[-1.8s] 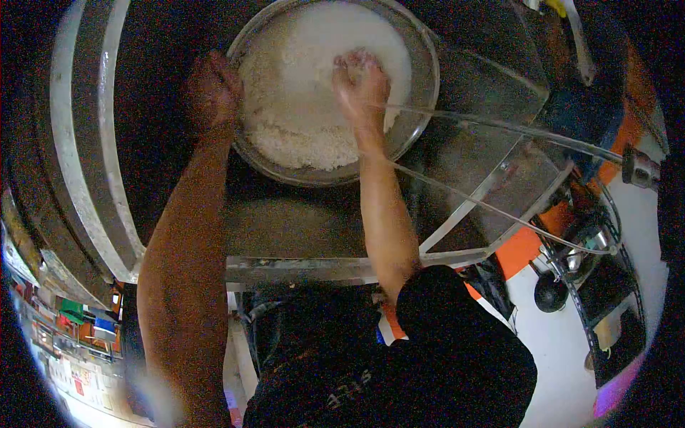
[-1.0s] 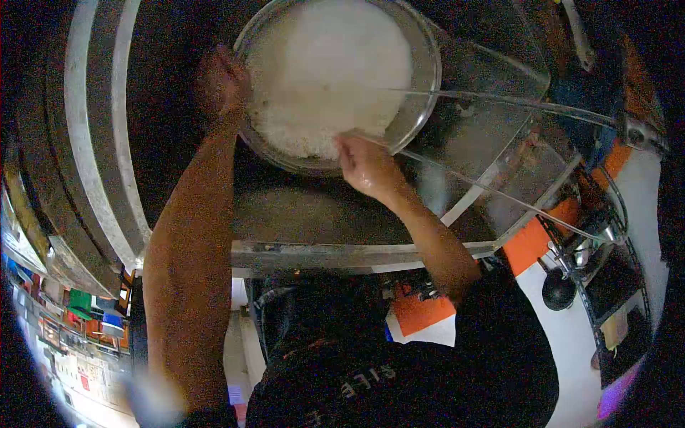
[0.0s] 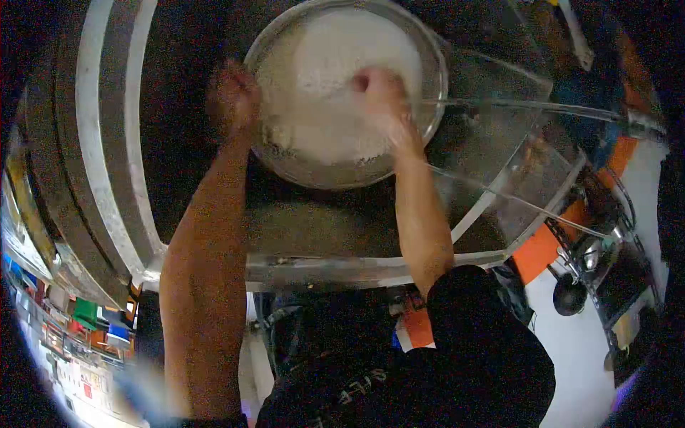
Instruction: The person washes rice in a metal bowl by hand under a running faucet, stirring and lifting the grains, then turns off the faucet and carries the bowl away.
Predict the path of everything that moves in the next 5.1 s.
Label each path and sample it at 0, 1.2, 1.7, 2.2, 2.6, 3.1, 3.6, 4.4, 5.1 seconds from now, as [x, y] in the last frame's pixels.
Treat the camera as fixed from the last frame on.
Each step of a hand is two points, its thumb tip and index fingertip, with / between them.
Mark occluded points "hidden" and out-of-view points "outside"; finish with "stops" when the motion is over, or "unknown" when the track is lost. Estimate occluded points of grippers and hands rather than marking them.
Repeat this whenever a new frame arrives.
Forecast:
metal bowl of rice: [345, 91] [353, 96] [353, 96] [353, 96] [353, 96] [353, 96] [332, 94] [359, 97] [359, 97]
left hand: [237, 63]/[235, 68] [351, 118]/[345, 105] [336, 100]/[335, 86] [370, 108]/[365, 94] [404, 107]/[419, 112] [341, 74]/[328, 67] [244, 101]/[242, 108] [229, 73]/[238, 75] [197, 92]/[203, 89]
right hand: [343, 87]/[349, 73] [383, 69]/[387, 77] [465, 116]/[443, 93] [452, 114]/[446, 101] [462, 134]/[453, 116] [471, 66]/[459, 49] [532, 10]/outside [587, 164]/[577, 151] [566, 136]/[564, 127]

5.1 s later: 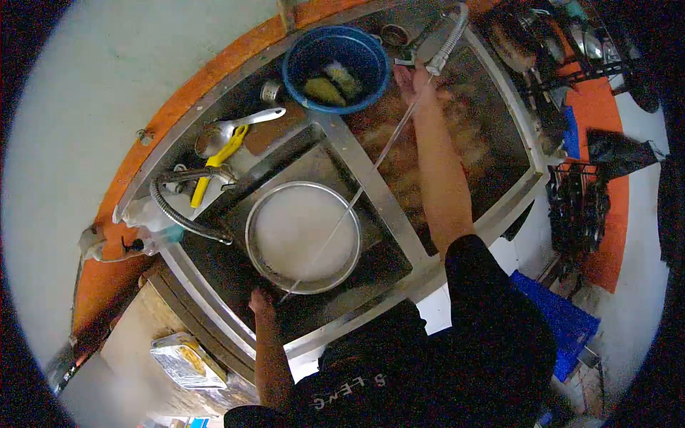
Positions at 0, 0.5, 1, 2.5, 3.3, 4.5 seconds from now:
metal bowl of rice: [303, 236] [303, 236] [312, 234] [317, 238] stops
left hand: [258, 286]/[260, 282] [241, 250]/[240, 251] [257, 219]/[260, 221] [267, 211]/[274, 211] stops
right hand: [416, 61]/[407, 61] [362, 195]/[363, 197] [362, 241]/[365, 230] [355, 259]/[357, 247] stops

